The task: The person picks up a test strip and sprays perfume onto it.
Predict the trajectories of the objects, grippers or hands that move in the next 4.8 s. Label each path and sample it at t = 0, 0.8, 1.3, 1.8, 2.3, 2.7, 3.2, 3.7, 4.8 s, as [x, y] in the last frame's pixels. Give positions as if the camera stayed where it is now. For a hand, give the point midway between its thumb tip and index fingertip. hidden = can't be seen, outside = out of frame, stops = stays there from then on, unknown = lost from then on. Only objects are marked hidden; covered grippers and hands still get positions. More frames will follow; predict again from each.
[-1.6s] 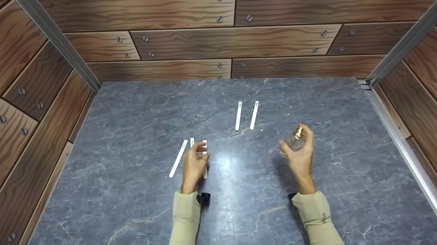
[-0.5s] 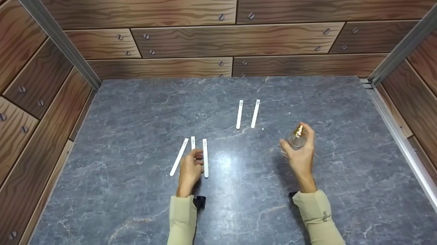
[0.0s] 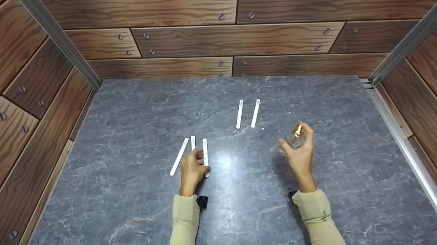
glass perfume bottle with gold sprayer: [296, 137] [295, 136] [298, 137] [296, 137] [295, 137] [293, 136] [289, 135] [285, 135] [277, 135]
white paper test strip: [206, 157] [210, 154] [212, 150] [217, 148] [227, 146] [232, 143] [237, 141] [240, 138] [246, 140]
left hand: [212, 163] [214, 168] [220, 160] [225, 158] [233, 158] [238, 155] [243, 153] [245, 153] [251, 156]
right hand: [294, 134] [294, 134] [295, 135] [294, 134] [293, 134] [290, 134] [287, 133] [283, 134] [275, 133]

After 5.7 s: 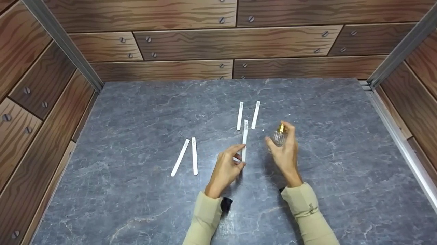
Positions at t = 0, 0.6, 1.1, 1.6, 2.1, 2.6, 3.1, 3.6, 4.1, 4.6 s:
white paper test strip: [244, 141] [242, 140] [239, 137] [236, 132] [233, 129] [231, 125] [230, 121] [229, 121] [229, 117] [224, 116]
left hand: [250, 156] [248, 155] [246, 152] [243, 148] [241, 145] [239, 143] [237, 139] [236, 137] [236, 131] [230, 130]

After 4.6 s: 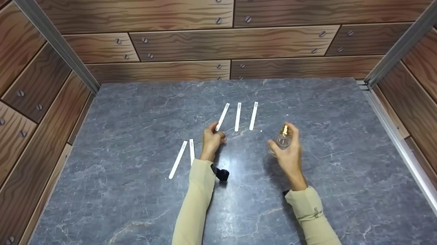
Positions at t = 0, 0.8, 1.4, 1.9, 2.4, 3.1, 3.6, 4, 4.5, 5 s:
left hand: [228, 131] [222, 139] [215, 145] [208, 149] [201, 153] [196, 161] [198, 165] [198, 165] [199, 167] [208, 163]

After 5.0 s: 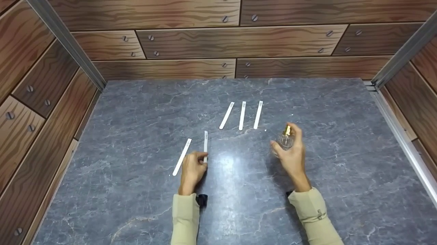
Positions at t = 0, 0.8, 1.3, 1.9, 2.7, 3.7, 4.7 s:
white paper test strip: [206, 149] [220, 143] [231, 142] [239, 141] [244, 142] [241, 142] [225, 130]
left hand: [212, 161] [226, 157] [238, 156] [244, 157] [248, 157] [247, 156] [234, 146]

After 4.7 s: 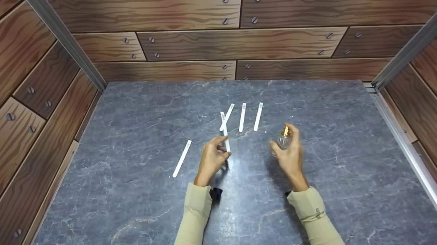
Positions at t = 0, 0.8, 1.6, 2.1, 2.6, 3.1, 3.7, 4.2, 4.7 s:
white paper test strip: [225, 132] [221, 127] [217, 121] [216, 121] [213, 117] stops
left hand: [234, 148] [231, 144] [226, 138] [223, 135] [222, 131] [213, 131] [210, 136] [203, 141] [195, 145]

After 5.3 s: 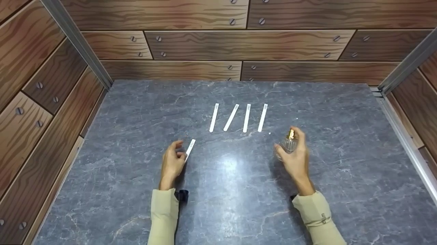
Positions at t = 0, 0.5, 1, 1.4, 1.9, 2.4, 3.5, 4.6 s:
white paper test strip: [187, 154] [187, 154] [187, 154] [186, 157] [187, 156] [190, 156] [195, 149] [222, 144]
left hand: [191, 150] [190, 157] [189, 161] [188, 162] [188, 162] [189, 162] [200, 161] [226, 157]

